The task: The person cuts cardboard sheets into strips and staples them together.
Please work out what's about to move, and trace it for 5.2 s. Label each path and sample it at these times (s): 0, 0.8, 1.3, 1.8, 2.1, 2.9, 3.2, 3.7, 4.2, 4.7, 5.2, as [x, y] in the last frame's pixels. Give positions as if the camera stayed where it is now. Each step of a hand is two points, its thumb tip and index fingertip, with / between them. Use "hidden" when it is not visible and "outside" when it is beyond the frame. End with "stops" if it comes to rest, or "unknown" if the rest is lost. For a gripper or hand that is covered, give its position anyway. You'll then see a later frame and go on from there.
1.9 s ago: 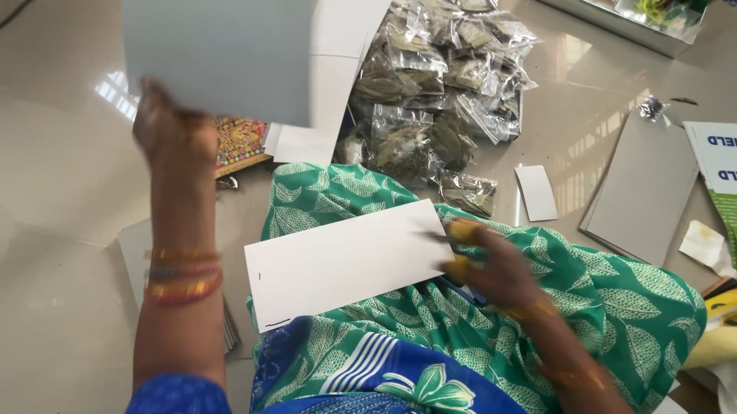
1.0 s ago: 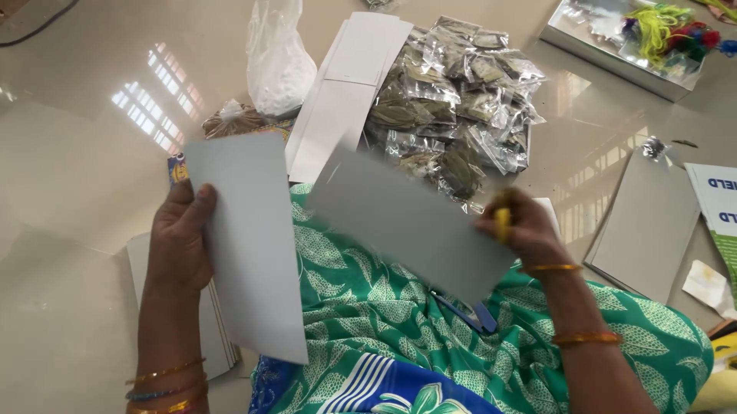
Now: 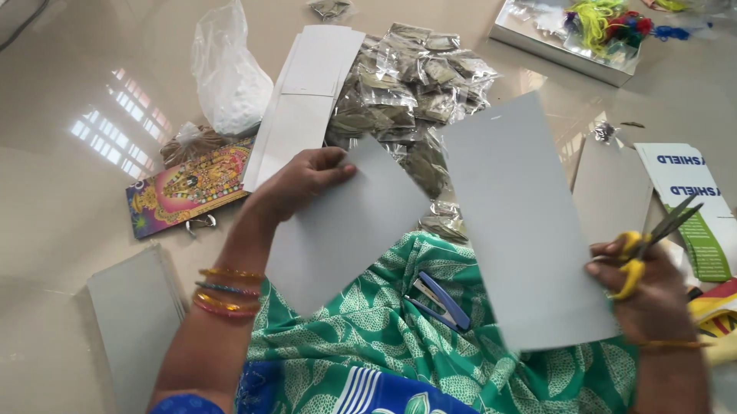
yellow-handled scissors: [643, 245] [665, 316] [673, 341] [649, 333] [638, 330] stops
shorter grey-white cardboard sheet: [343, 228] [346, 289] [359, 298] [363, 288] [376, 294] [409, 250] [415, 262] [415, 261] [427, 257] [420, 257] [410, 257]
long grey-white cardboard sheet: [525, 224] [492, 285] [464, 219] [480, 215] [518, 253] [570, 116] [552, 117] [539, 118] [559, 100] [553, 107] [539, 93]
left hand: [344, 159]/[349, 164] [391, 250]/[395, 224] [383, 240]/[383, 231] [389, 236]/[390, 221] [414, 251]/[419, 235] [406, 187]/[406, 180] [413, 200]/[407, 178] [420, 204]/[419, 177] [433, 196]/[433, 165] [425, 196]/[427, 171] [415, 189]/[414, 173]

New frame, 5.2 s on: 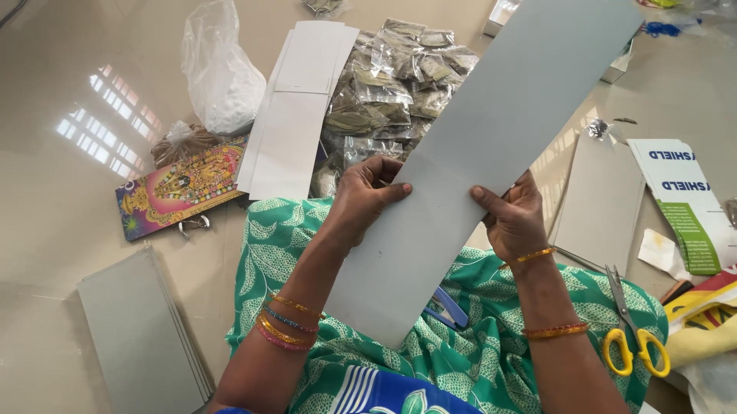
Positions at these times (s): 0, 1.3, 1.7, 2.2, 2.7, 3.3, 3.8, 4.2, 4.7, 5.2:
blue stapler: [447, 310] [449, 212] [442, 214] [447, 213] [433, 227] [464, 232] [558, 230] [510, 235] [489, 232] [503, 235]
shorter grey-white cardboard sheet: [403, 255] [373, 268] [372, 270] [374, 267] [376, 271] [389, 277] [484, 207] [427, 230] [409, 240] [416, 239]
long grey-white cardboard sheet: [530, 92] [396, 113] [414, 125] [410, 136] [409, 156] [419, 163] [284, 330] [299, 329] [300, 336] [304, 335]
left hand: [408, 188]/[407, 172] [367, 203]/[369, 196] [373, 203]/[373, 192] [369, 193]/[377, 197] [371, 206]/[370, 205] [378, 195]/[380, 196] [229, 304]/[223, 289] [345, 230]/[330, 229] [362, 261]/[348, 242] [361, 259]/[357, 245]
right hand: [476, 189]/[492, 167] [428, 208]/[434, 205] [420, 212]/[433, 204] [424, 209]/[435, 196] [409, 228]/[416, 216] [443, 232]/[448, 226] [542, 213]/[549, 211] [495, 221]/[503, 216] [471, 222]/[485, 217] [484, 225]/[499, 220]

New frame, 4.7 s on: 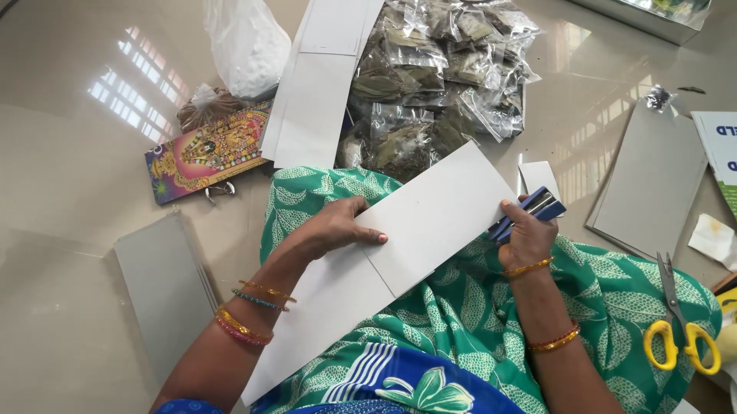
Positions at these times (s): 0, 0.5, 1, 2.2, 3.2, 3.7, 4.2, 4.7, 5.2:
blue stapler: [527, 214] [544, 218] [541, 219] [433, 251] [443, 252] [431, 241] [473, 220] [442, 227] [512, 130]
shorter grey-white cardboard sheet: [438, 219] [445, 218] [446, 217] [477, 167] [501, 176] [493, 183] [463, 235] [558, 217] [492, 199]
long grey-white cardboard sheet: [322, 310] [327, 309] [324, 309] [342, 288] [348, 288] [352, 292] [300, 280] [298, 289] [372, 205]
left hand: [388, 239]/[373, 218] [387, 236]/[383, 221] [388, 234]/[387, 221] [405, 207]/[399, 191] [404, 209]/[402, 202] [405, 214]/[398, 207] [429, 224]/[425, 226] [417, 242]/[414, 237] [291, 214]/[283, 206]
right hand: [505, 203]/[522, 197] [520, 206]/[537, 201] [518, 206]/[535, 201] [428, 249]/[428, 252] [433, 235]/[430, 224] [425, 239]/[427, 232] [468, 252]/[469, 202] [461, 233]/[460, 220] [484, 163]/[509, 110]

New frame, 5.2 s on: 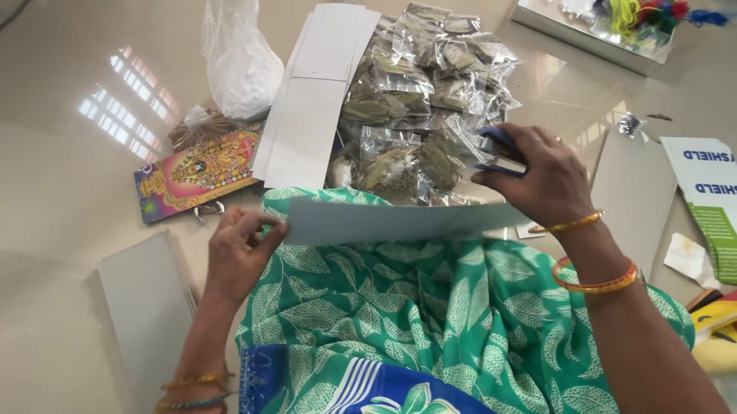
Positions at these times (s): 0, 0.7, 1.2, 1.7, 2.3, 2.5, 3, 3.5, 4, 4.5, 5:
blue stapler: [502, 152] [444, 305] [449, 304] [419, 300] [423, 296] [421, 297] [472, 293] stops
shorter grey-white cardboard sheet: [484, 217] [521, 151] [329, 36] stops
long grey-white cardboard sheet: [366, 222] [379, 145] [305, 118] stops
grey-white cardboard sheet with black mark: [146, 319] [146, 319] [146, 319] [156, 305] [137, 306] [117, 276] [388, 271] [394, 245] [398, 241] [380, 244] [359, 225]
grey cardboard sheet: hidden hidden hidden hidden hidden hidden [449, 241] [394, 290] [400, 277] [400, 277] [442, 195]
left hand: [286, 231]/[278, 223] [318, 152]/[316, 139] [264, 167]/[244, 169] [196, 330]/[105, 342] [181, 332]/[96, 349] [171, 322]/[85, 316] [371, 327]/[345, 233] [343, 294]/[323, 230] [339, 299]/[312, 239] [324, 284]/[316, 245] [273, 255]/[277, 237]
right hand: [476, 182]/[499, 132] [435, 284]/[427, 293] [441, 284]/[433, 293] [405, 325]/[416, 277] [413, 317]/[424, 275] [413, 310]/[424, 271] [436, 279]/[423, 249] [437, 275]/[431, 261] [443, 276]/[437, 289] [444, 274]/[443, 295] [415, 248]/[419, 219]

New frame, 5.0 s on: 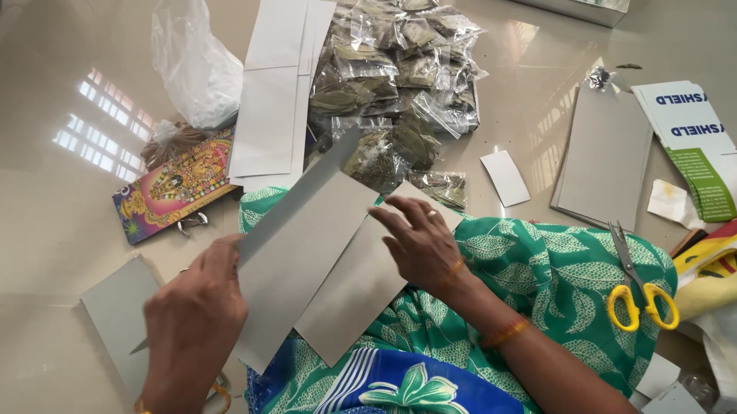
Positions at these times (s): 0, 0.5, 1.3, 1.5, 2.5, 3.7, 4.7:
yellow-handled scissors: [634, 283] [634, 283] [625, 279] [633, 286] [516, 282] [524, 275] [523, 267]
grey-white cardboard sheet with black mark: [274, 219] [405, 255] [408, 243] [408, 244] [404, 241] [403, 268] [406, 267]
left hand: [237, 263]/[240, 244] [380, 234]/[375, 209] [392, 217]/[397, 208] [390, 218]/[397, 210] [389, 214]/[398, 203] [404, 230]/[414, 223] [431, 204]/[438, 203]
right hand: [384, 237]/[384, 208] [521, 245]/[530, 228] [612, 316]/[648, 299] [633, 313]/[648, 297] [522, 301]/[517, 308] [521, 287]/[529, 301] [525, 273]/[528, 295]

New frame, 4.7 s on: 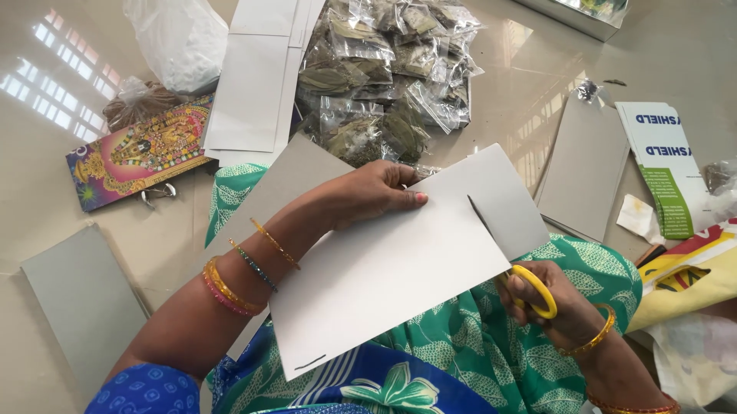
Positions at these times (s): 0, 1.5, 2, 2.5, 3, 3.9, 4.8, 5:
yellow-handled scissors: [515, 273] [515, 280] [514, 296] [516, 280] [517, 299] [619, 295] [613, 304] [633, 294]
grey-white cardboard sheet with black mark: [397, 265] [379, 283] [375, 286] [373, 289] [384, 298] [242, 227] [243, 223] [251, 194]
grey cardboard sheet: [286, 186] [286, 186] [286, 186] [286, 186] [286, 186] [286, 186] [316, 151] [335, 115]
left hand: [426, 199]/[432, 199] [426, 214]/[430, 214] [423, 217]/[427, 210] [423, 221]/[431, 212] [435, 210]/[436, 214] [232, 148]/[237, 145] [228, 165]/[224, 161] [232, 133]/[237, 133]
right hand: [512, 278]/[511, 298] [504, 281]/[492, 294] [486, 286]/[481, 281] [493, 274]/[484, 265] [492, 269]/[489, 256] [600, 311]/[615, 318] [625, 311]/[645, 325] [614, 299]/[625, 307]

